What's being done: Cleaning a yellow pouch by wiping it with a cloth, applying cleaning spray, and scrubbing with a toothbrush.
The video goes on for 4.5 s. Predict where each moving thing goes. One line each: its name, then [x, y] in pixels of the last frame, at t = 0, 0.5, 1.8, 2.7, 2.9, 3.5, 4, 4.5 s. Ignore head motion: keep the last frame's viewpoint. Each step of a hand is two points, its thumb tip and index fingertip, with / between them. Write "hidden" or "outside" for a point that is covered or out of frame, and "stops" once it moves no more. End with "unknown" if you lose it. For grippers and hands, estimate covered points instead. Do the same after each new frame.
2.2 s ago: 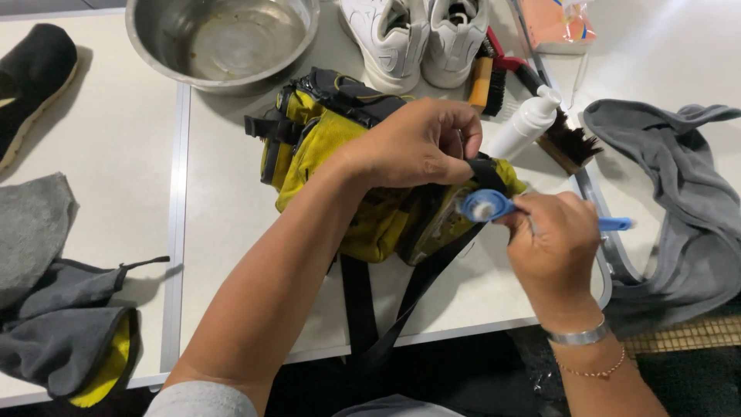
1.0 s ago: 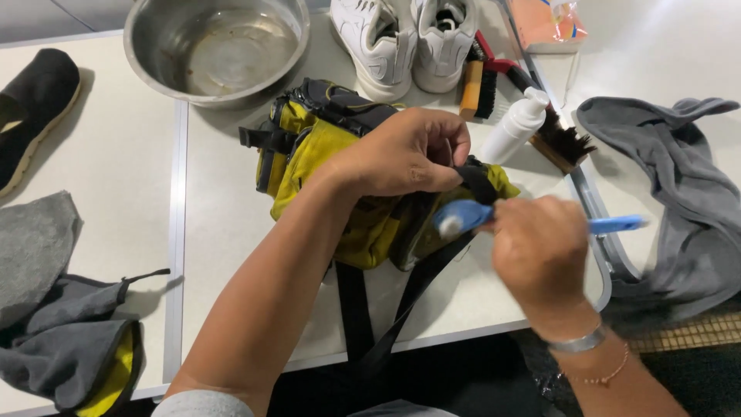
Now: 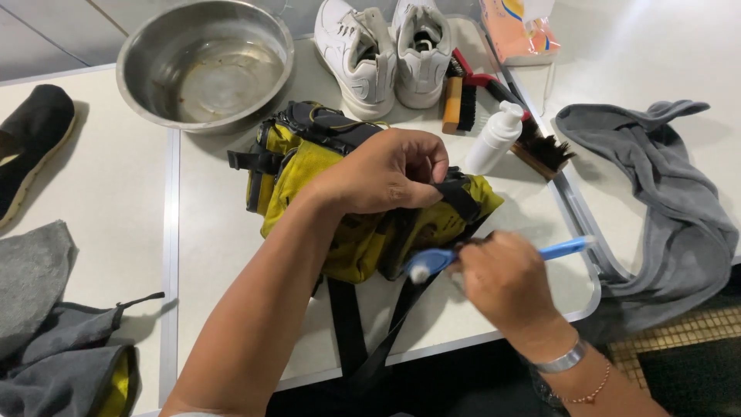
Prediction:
yellow and black pouch: [357, 192] [360, 193] [359, 197] [361, 193] [358, 193] [354, 203] [349, 208] [368, 231]
blue double-sided scrub brush: [494, 256] [504, 250] [472, 264] [501, 236] [470, 268] [471, 211] [452, 208] [492, 218]
left hand: [435, 195]/[443, 184] [434, 196]/[442, 185] [435, 196]/[444, 186] [437, 197]/[447, 187] [437, 197]/[446, 187] [386, 294]/[390, 288] [396, 291]/[381, 271] [351, 303]/[339, 271]
right hand: [464, 245]/[472, 263] [479, 227]/[487, 252] [446, 261]/[451, 273] [467, 227]/[473, 260] [436, 267]/[443, 282] [436, 230]/[452, 187] [423, 216]/[450, 222] [428, 188]/[450, 226]

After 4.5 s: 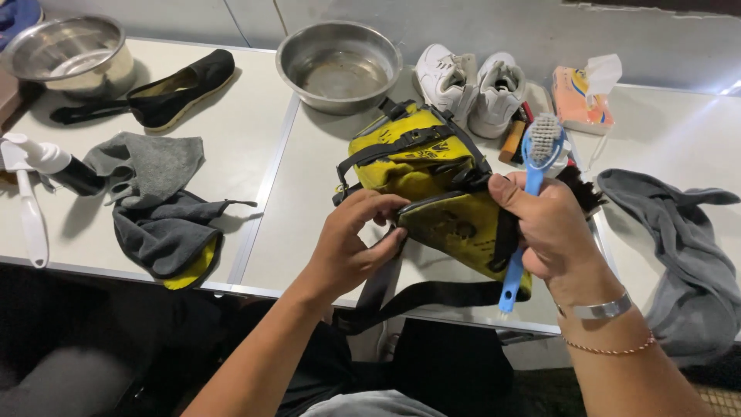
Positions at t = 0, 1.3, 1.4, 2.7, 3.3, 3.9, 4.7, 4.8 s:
blue double-sided scrub brush: [528, 203] [501, 274] [510, 270] [516, 280] [456, 293] [470, 305] [492, 313] [512, 295]
left hand: [405, 234]/[408, 202] [417, 234]/[420, 230] [418, 233]/[420, 231] [415, 232]/[416, 229] stops
right hand: [485, 171]/[494, 203] [490, 277]/[478, 261] [507, 262]/[495, 232] [492, 273]/[485, 255] [458, 289]/[434, 245] [460, 303]/[431, 262] [475, 313]/[448, 272] [493, 302]/[481, 273]

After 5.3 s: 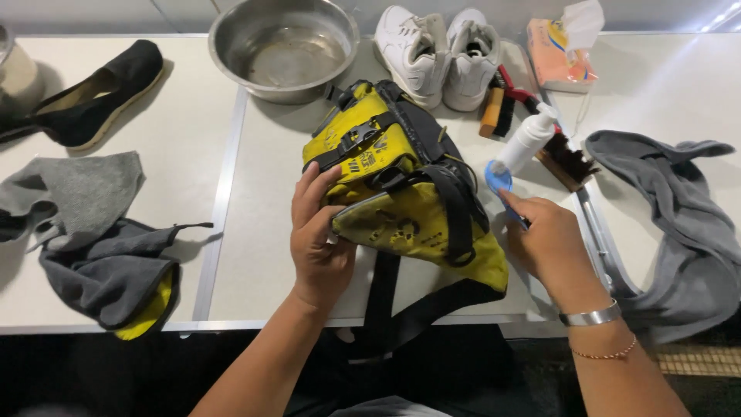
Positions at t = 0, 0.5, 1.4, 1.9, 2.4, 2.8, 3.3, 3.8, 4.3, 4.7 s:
yellow and black pouch: [399, 180] [383, 178] [385, 175] [376, 175] [371, 173] [383, 175] [392, 177] [392, 177] [382, 180] [383, 180]
blue double-sided scrub brush: [527, 222] [509, 259] [509, 259] [509, 259] [509, 259] [509, 259] [509, 259] [520, 233] [507, 262] [425, 278]
white foam pump bottle: [526, 139] [526, 139] [495, 287] [412, 266] [414, 258] [561, 176] [520, 151] stops
right hand: [509, 220]/[501, 190] [517, 164]/[572, 139] [477, 272]/[525, 217] [391, 270]/[384, 227] [394, 257]/[397, 218] [536, 169]/[601, 112] [500, 182]/[565, 138] [541, 257]/[524, 257] [528, 281]/[519, 287] [465, 295]/[465, 292]

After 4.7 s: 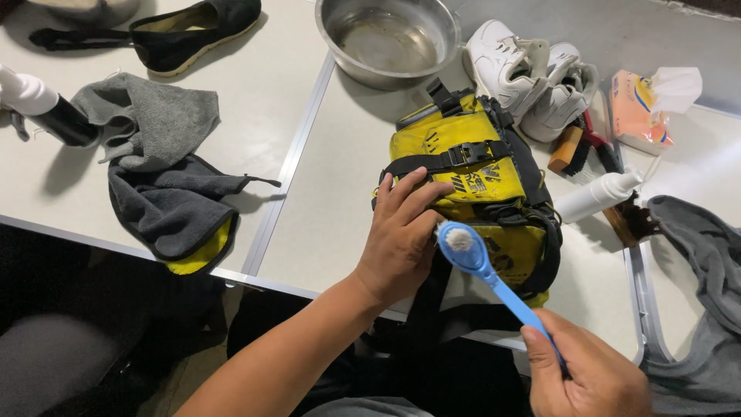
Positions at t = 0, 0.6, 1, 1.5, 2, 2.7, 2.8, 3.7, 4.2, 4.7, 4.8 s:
blue double-sided scrub brush: [509, 299] [505, 299] [566, 308] [537, 314] [524, 308] [548, 310] [557, 292] [524, 282] [507, 288] [512, 297] [513, 295]
right hand: [535, 324]/[530, 321] [543, 329]/[535, 324] [567, 338]/[568, 323] [563, 343]/[552, 340] [552, 339]/[546, 323] [552, 342]/[548, 330] [569, 331]/[558, 320] [532, 322]/[523, 305] [522, 320]/[511, 308] [533, 325]/[525, 325] [536, 323]/[524, 322]

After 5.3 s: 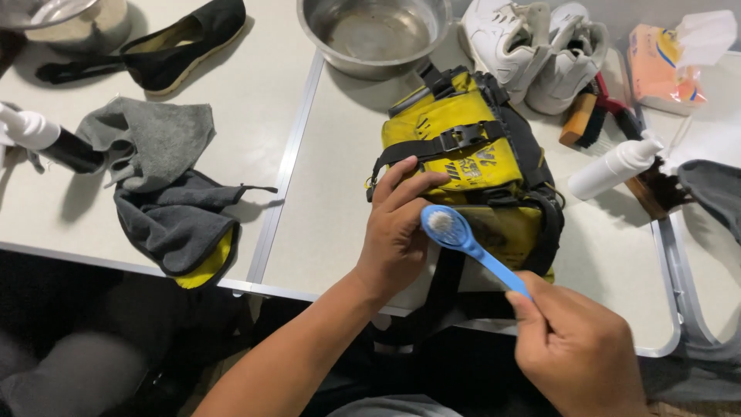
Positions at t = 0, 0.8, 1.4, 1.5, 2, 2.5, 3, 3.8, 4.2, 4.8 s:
blue double-sided scrub brush: [492, 264] [504, 266] [506, 261] [550, 288] [539, 277] [516, 280] [503, 284] [545, 311] [534, 315] [527, 265]
right hand: [529, 297]/[515, 290] [545, 297]/[533, 295] [544, 297]/[536, 281] [581, 311]/[570, 304] [570, 318]/[563, 308] [551, 318]/[544, 317] [532, 319]/[524, 305] [582, 342]/[569, 340] [557, 347]/[561, 328] [550, 301]/[542, 287]

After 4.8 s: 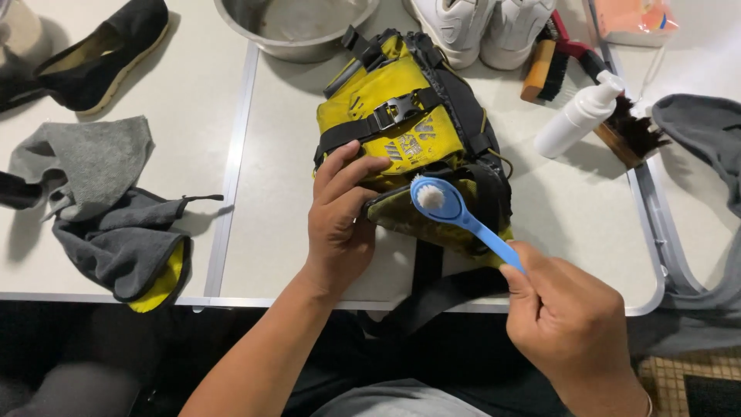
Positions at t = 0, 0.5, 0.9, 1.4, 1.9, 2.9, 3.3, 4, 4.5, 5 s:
blue double-sided scrub brush: [486, 236] [467, 259] [466, 258] [453, 284] [634, 232] [459, 234] [503, 248] [449, 239] [441, 235] [446, 240]
right hand: [513, 271]/[504, 257] [494, 286]/[489, 269] [497, 284]/[490, 271] [492, 301]/[480, 298] [619, 283]/[603, 262] [480, 258]/[471, 264] [525, 276]/[516, 274] [483, 255]/[482, 282] [474, 255]/[472, 276] [480, 263]/[470, 277]

